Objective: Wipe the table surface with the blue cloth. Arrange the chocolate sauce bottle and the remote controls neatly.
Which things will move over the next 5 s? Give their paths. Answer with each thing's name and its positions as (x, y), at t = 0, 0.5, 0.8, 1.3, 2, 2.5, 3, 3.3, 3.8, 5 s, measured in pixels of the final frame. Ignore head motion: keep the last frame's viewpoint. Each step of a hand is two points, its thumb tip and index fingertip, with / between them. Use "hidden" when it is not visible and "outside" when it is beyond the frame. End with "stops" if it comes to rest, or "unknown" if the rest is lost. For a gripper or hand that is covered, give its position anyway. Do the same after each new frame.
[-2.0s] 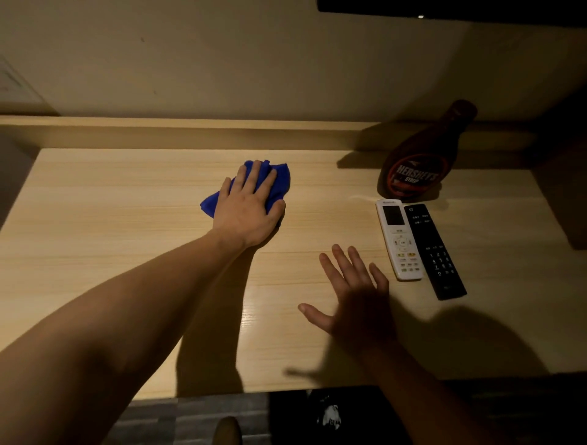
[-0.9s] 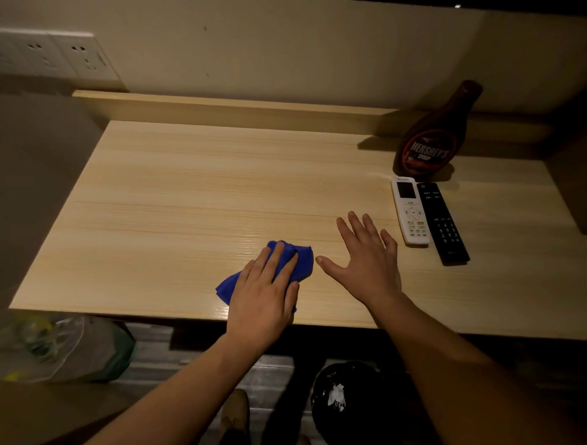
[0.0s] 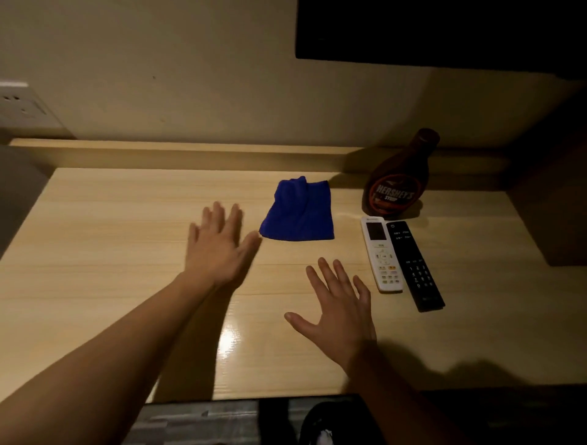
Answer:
blue cloth: (299, 212) (298, 198) (301, 194) (313, 246) (305, 370) (122, 333) (85, 222) (103, 201) (116, 205) (107, 204)
left hand: (255, 229)/(235, 203) (233, 242)/(213, 213) (233, 243)/(213, 213) (234, 244)/(214, 215) (229, 368)/(221, 394) (52, 321)/(101, 310) (20, 194)/(28, 190) (41, 178)/(30, 165) (68, 200)/(80, 188) (310, 170)/(299, 145)
right hand: (290, 309)/(310, 265) (265, 204)/(285, 178) (263, 198)/(290, 169) (272, 253)/(300, 219) (281, 388)/(297, 352) (62, 321)/(138, 260) (62, 192)/(63, 193) (97, 178)/(119, 167) (82, 215)/(104, 177) (373, 172)/(389, 175)

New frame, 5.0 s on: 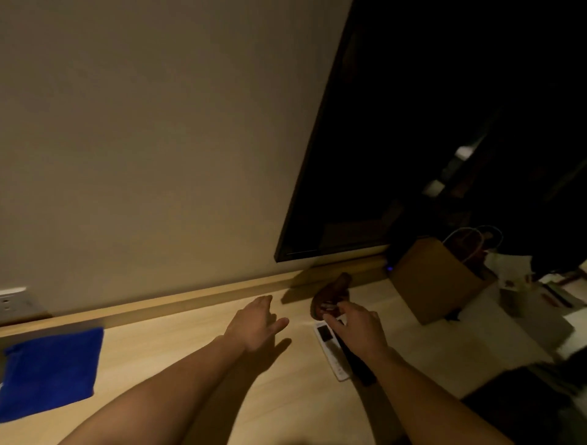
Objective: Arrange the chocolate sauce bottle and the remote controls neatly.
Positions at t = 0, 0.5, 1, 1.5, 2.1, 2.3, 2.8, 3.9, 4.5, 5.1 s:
Hershey's chocolate syrup bottle: (330, 296) (330, 299) (328, 299) (295, 302) (161, 318) (132, 319) (109, 317) (104, 319) stops
left hand: (287, 317)/(270, 293) (325, 311)/(315, 294) (325, 304)/(317, 295) (284, 307)/(283, 301) (150, 328)/(152, 316) (121, 329)/(120, 320) (97, 328)/(96, 318) (142, 395)/(110, 374) outside/(166, 426) outside/(165, 425)
right hand: (326, 314)/(333, 309) (344, 305)/(347, 284) (341, 301)/(340, 292) (306, 302)/(304, 291) (165, 317)/(166, 301) (136, 319)/(138, 303) (112, 315)/(116, 302) (202, 361)/(218, 333) (326, 363)/(341, 358) (326, 374)/(340, 363)

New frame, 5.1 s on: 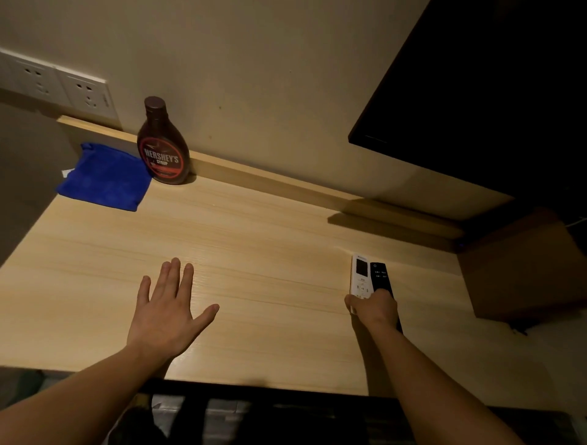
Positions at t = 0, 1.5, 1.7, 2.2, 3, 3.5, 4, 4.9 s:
white remote control: (361, 282) (148, 207) stops
black remote control: (382, 284) (382, 284) (382, 284) (382, 284) (386, 299) (372, 298) (255, 256) (177, 222)
left hand: (213, 302)/(183, 263) (123, 272)/(72, 244) (124, 271)/(72, 244) (118, 272)/(70, 248) (243, 306)/(212, 270) (243, 306)/(212, 269) (179, 286)/(137, 248) (118, 284)/(67, 259)
right hand: (348, 303)/(367, 301) (117, 217)/(159, 213) (116, 215)/(159, 213) (265, 252)/(292, 258) (379, 309)/(390, 320) (365, 310)/(370, 312) (247, 271)/(254, 272) (168, 231)/(178, 233)

